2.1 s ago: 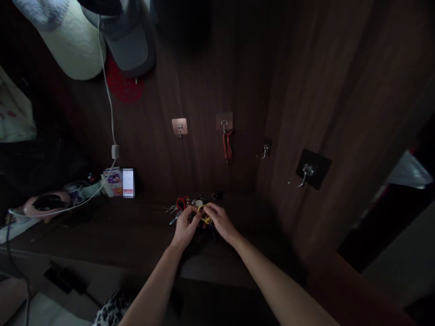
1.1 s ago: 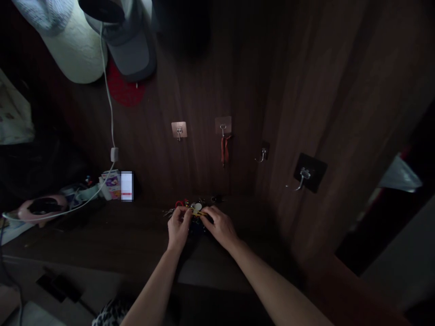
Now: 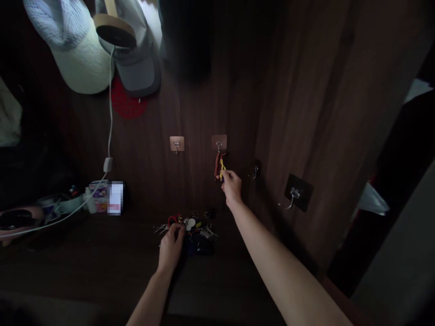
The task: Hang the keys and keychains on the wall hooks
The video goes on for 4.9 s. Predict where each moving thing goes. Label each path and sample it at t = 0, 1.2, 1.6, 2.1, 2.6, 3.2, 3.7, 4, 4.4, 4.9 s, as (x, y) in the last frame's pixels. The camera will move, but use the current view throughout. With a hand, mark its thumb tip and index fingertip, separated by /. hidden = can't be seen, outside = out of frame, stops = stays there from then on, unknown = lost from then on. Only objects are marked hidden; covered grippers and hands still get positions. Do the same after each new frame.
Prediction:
key on red cord loop: (173, 220) (173, 220) (173, 220) (173, 220) (173, 220) (173, 220) (177, 223) (175, 225) (182, 224) (182, 224)
key bunch with round white fobs: (190, 223) (190, 223) (190, 223) (190, 223) (190, 223) (201, 230) (201, 258) stops
bunch of silver keys: (207, 233) (207, 233) (207, 233) (207, 233) (205, 234) (218, 229) (227, 225) (232, 229) stops
dark blue key pouch: (194, 247) (194, 247) (194, 247) (194, 247) (194, 247) (208, 251) (215, 249) stops
left hand: (183, 229)/(184, 232) (183, 228)/(184, 232) (183, 229)/(183, 231) (176, 227)/(178, 225) (183, 232)/(187, 227) (194, 238)/(198, 237) (173, 231)/(175, 229) (173, 234)/(173, 223) (177, 233)/(178, 233) (176, 233)/(180, 224)
right hand: (222, 170)/(221, 174) (220, 185)/(216, 185) (218, 205)/(216, 204) (216, 222)/(213, 220) (209, 231)/(204, 230) (206, 234)/(206, 235) (227, 226)/(223, 226) (205, 237)/(199, 235) (200, 241)/(199, 245) (197, 239)/(194, 242)

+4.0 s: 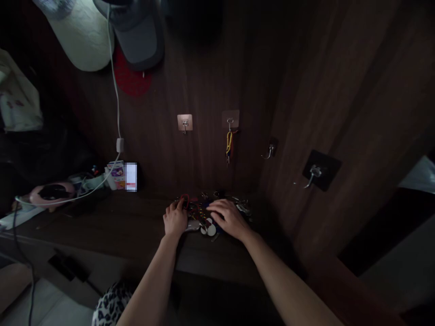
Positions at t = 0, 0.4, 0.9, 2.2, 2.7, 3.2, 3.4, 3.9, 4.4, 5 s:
small key on ring with blue tag: hidden hidden hidden (229, 197) (233, 156) (230, 148) (230, 147) (228, 152) stops
left hand: (183, 210)/(184, 200) (188, 209)/(188, 208) (186, 209)/(190, 201) (192, 207)/(193, 210) stops
right hand: (214, 213)/(208, 211) (209, 216)/(208, 220) (206, 214)/(203, 217) (227, 183)/(226, 181) (233, 142)/(235, 143) (229, 135)/(231, 137) (229, 135)/(231, 138) (227, 139)/(230, 141) (230, 152)/(232, 150) (228, 186)/(229, 185)

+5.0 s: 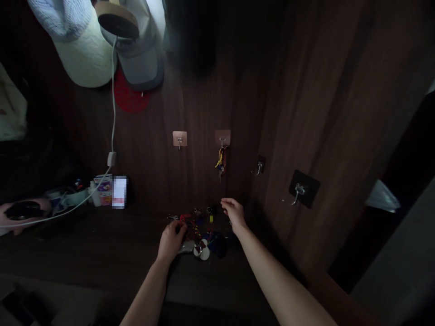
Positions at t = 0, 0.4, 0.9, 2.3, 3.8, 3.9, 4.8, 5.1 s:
left hand: (184, 225)/(185, 228) (180, 222)/(182, 221) (180, 219)/(182, 217) (190, 223)/(191, 223) (182, 220)/(177, 219) (184, 222)/(178, 219) (190, 224)/(185, 222) (189, 223)/(189, 220)
right hand: (222, 202)/(222, 200) (220, 215)/(219, 215) (215, 220)/(210, 221) (193, 231)/(187, 220) (203, 223)/(202, 208) (203, 222)/(202, 208) (194, 234)/(192, 221) (192, 230)/(190, 226)

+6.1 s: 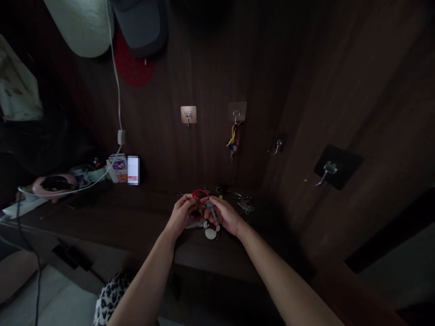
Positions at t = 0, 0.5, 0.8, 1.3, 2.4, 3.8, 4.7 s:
key on red cord loop: (201, 196) (206, 194) (210, 195) (227, 188) (230, 128) (236, 136) (236, 136)
left hand: (196, 199)/(195, 199) (195, 198)/(195, 203) (198, 200)/(200, 204) (197, 199)/(200, 203) (195, 198)/(198, 203) (194, 198)/(197, 202) (181, 196)/(185, 198)
right hand: (210, 198)/(201, 200) (217, 194)/(213, 195) (220, 194)/(217, 195) (231, 178)/(228, 178) (233, 137)/(225, 127) (229, 195)/(224, 186) (221, 205)/(212, 203)

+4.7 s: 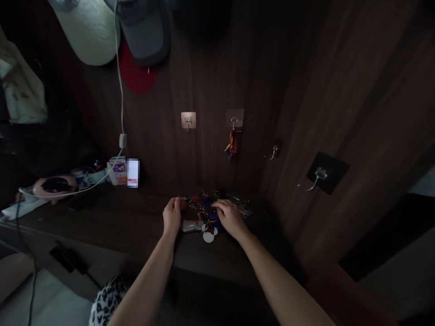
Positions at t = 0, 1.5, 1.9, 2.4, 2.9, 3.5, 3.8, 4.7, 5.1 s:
multicolored braided lanyard with key: (201, 209) (200, 213) (203, 201) (197, 188) (200, 192) (192, 195) stops
left hand: (179, 199)/(184, 201) (183, 208)/(185, 199) (199, 208)/(200, 196) (192, 198)/(195, 197) (192, 198)/(193, 198) (186, 197)/(188, 199) stops
right hand: (219, 208)/(210, 207) (206, 217)/(202, 216) (210, 206)/(207, 205) (203, 211)/(198, 207) (206, 202)/(202, 206) (212, 207)/(204, 199) (209, 209)/(204, 201) (212, 204)/(206, 204) (210, 208)/(207, 205)

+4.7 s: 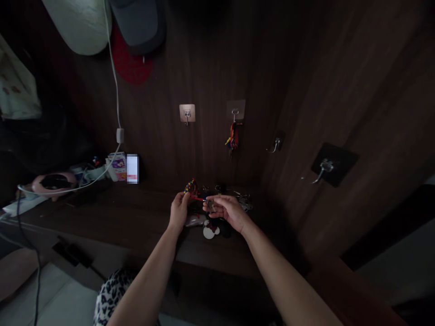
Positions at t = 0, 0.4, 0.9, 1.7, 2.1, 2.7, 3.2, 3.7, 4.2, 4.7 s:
multicolored braided lanyard with key: (193, 191) (193, 191) (194, 188) (201, 194) (210, 181) (225, 129) (239, 131) (237, 139) stops
left hand: (190, 192)/(191, 195) (190, 192)/(190, 195) (190, 192)/(192, 194) (199, 198)/(202, 201) (190, 193)/(195, 194) (194, 197)/(197, 200) (195, 198)/(198, 200) (195, 198)/(198, 200) (194, 198)/(197, 199) (178, 196)/(180, 192)
right hand: (213, 199)/(207, 199) (211, 202)/(208, 199) (212, 200)/(209, 198) (203, 200)/(201, 190) (214, 180)/(212, 175) (230, 121)/(231, 119) (244, 121)/(245, 119) (238, 151)/(240, 150) (232, 177)/(234, 175) (224, 194)/(222, 194)

